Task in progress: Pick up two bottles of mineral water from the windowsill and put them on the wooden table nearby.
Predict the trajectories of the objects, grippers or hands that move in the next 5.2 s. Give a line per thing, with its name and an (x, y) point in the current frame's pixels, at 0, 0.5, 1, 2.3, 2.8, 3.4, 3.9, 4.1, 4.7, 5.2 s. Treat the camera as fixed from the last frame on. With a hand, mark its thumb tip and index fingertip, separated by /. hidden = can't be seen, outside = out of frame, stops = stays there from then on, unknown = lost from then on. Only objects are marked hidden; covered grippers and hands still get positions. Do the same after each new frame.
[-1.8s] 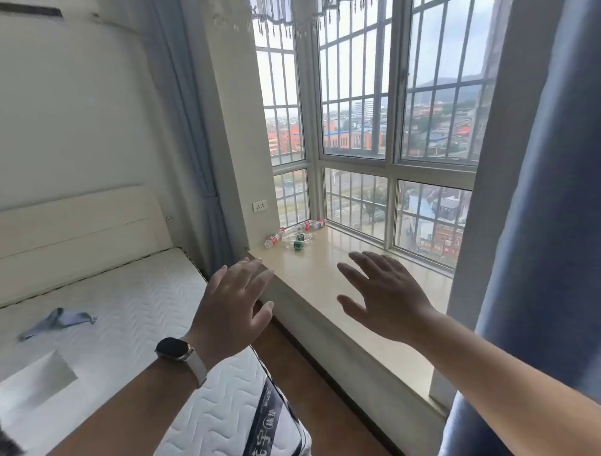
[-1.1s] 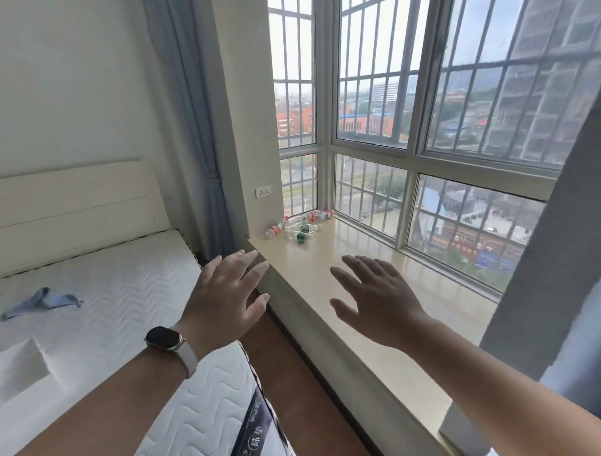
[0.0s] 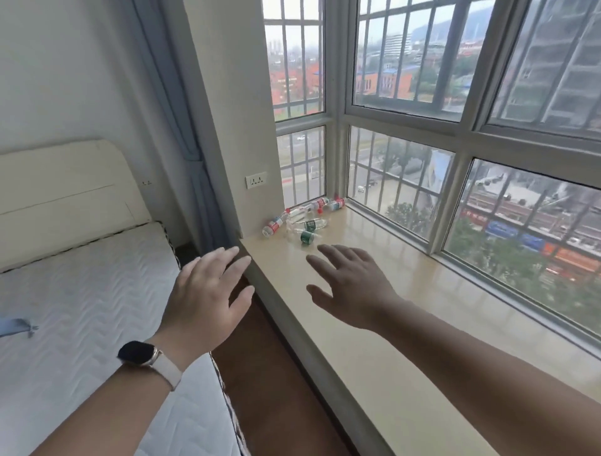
red-capped water bottle: (273, 227) (273, 227) (273, 227) (273, 227) (273, 227) (273, 227) (273, 227) (279, 225) (280, 227) (282, 204)
green-label water bottle: (305, 237) (305, 237) (305, 237) (305, 237) (305, 237) (305, 237) (305, 237) (305, 239) (304, 244) (311, 222)
left hand: (247, 287)/(243, 265) (284, 228)/(276, 217) (277, 217)/(268, 208) (224, 186)/(225, 182) (242, 170)/(242, 167) (265, 190)/(267, 191) (275, 217)/(273, 217) (279, 219)/(275, 217) (280, 221)/(277, 218) (285, 200)/(281, 194)
right hand: (309, 285)/(312, 261) (328, 228)/(325, 218) (321, 213)/(318, 203) (255, 188)/(259, 181) (265, 172)/(269, 171) (287, 195)/(293, 198) (304, 224)/(309, 222) (304, 229)/(311, 227) (301, 235)/(308, 234) (302, 214)/(310, 213)

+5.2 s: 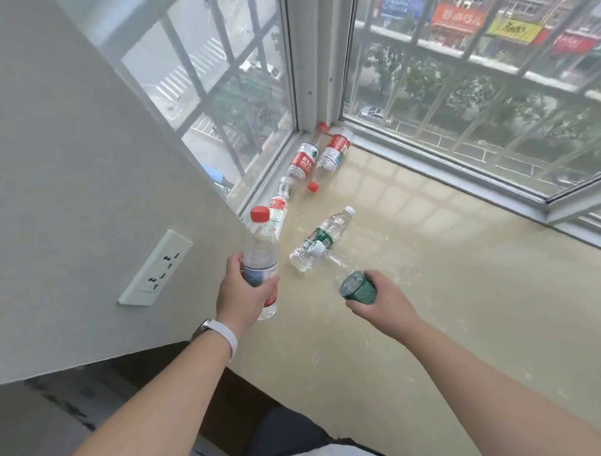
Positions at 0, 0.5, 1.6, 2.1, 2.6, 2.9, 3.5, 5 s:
red-capped water bottle: (261, 267) (315, 265) outside hidden hidden hidden hidden hidden
green-label water bottle: (354, 283) (502, 348) hidden hidden hidden hidden hidden hidden
left hand: (277, 277)/(250, 252) (343, 310)/(319, 267) outside unknown
right hand: (347, 303)/(356, 279) (440, 331)/(465, 296) outside unknown

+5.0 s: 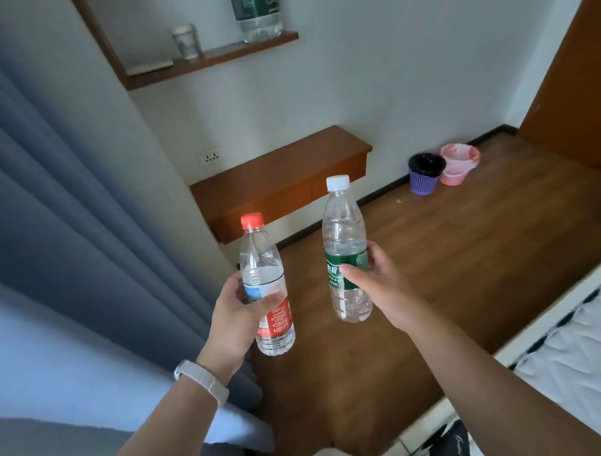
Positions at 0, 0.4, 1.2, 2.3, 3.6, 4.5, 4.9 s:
red-capped water bottle: (265, 287) (300, 241) (281, 161) (275, 125) (233, 149) (236, 165) (235, 160)
green-label water bottle: (346, 251) (376, 238) (346, 175) (317, 137) (265, 150) (262, 164) (262, 162)
left hand: (282, 292)/(262, 270) (316, 246)/(301, 226) (285, 160)/(279, 150) (286, 122)/(272, 117) (241, 148)/(229, 144) (245, 163)/(234, 160) (242, 156)/(227, 158)
right hand: (338, 271)/(342, 244) (365, 239)/(373, 221) (316, 161)/(327, 156) (312, 115)/(314, 112) (252, 135)/(255, 132) (251, 151)/(255, 143) (251, 148)/(254, 144)

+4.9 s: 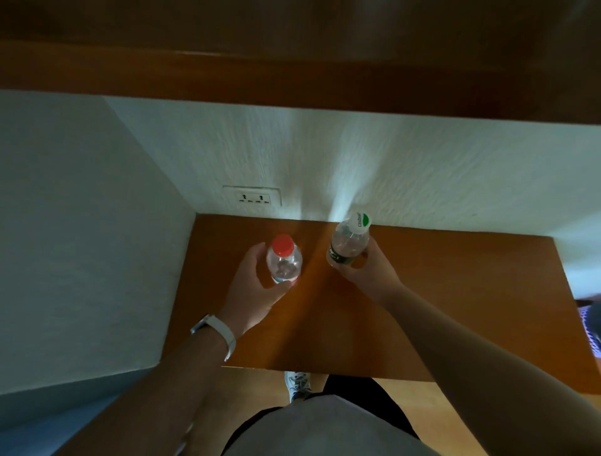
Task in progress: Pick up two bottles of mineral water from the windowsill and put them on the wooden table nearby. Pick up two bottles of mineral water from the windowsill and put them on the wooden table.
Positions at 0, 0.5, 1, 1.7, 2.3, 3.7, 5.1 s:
left hand: (296, 286)/(270, 248) (275, 293)/(255, 255) (290, 336)/(267, 299) outside unknown
right hand: (331, 262)/(350, 236) (362, 270)/(367, 247) (375, 311)/(365, 271) outside/(279, 410) outside unknown

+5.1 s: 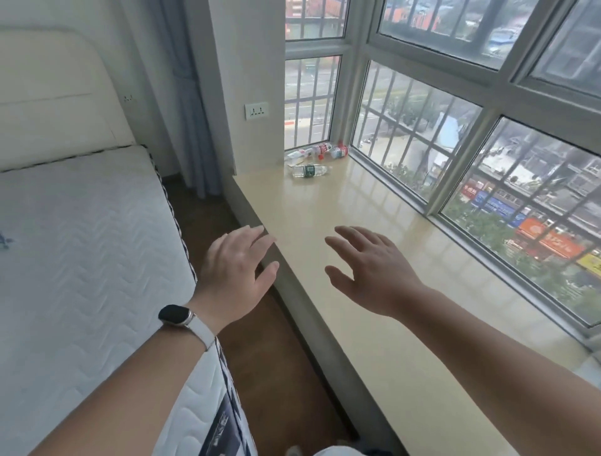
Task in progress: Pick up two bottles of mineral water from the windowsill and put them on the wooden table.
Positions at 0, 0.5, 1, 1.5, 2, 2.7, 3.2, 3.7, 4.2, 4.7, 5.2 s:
left hand: (271, 262)/(267, 242) (213, 246)/(208, 231) (223, 184)/(217, 173) (229, 146)/(225, 139) (204, 128)/(203, 121) (214, 112)/(217, 109) (250, 100)/(253, 99) (284, 107)/(288, 107) (296, 131)/(297, 135) (300, 154)/(299, 151) (302, 158)/(297, 155)
right hand: (331, 269)/(332, 245) (267, 233)/(269, 215) (264, 173)/(264, 165) (264, 142)/(264, 137) (232, 121)/(235, 116) (237, 112)/(245, 110) (267, 104)/(273, 105) (295, 115)/(302, 117) (306, 134)/(312, 138) (309, 158)/(315, 164) (308, 163)/(316, 170)

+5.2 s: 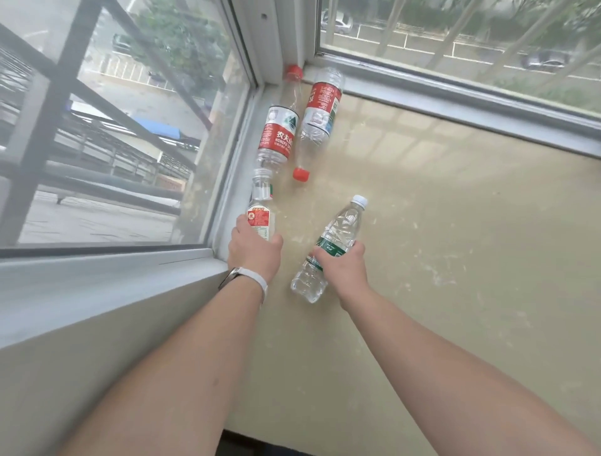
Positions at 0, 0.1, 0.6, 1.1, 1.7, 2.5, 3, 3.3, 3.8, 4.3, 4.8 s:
square clear bottle with red and white label: (261, 219) (262, 220) (259, 228) (261, 226) (278, 216) hidden hidden hidden hidden hidden hidden
green-label water bottle: (330, 250) (329, 249) (323, 247) (327, 247) (428, 263) hidden hidden hidden hidden hidden hidden
left hand: (277, 234)/(247, 223) (278, 236)/(251, 227) (274, 251)/(260, 241) (279, 247)/(261, 232) (307, 264)/(265, 218) unknown
right hand: (315, 250)/(343, 245) (315, 249)/(342, 246) (312, 246)/(333, 245) (314, 248)/(333, 241) (398, 291)/(444, 247) unknown

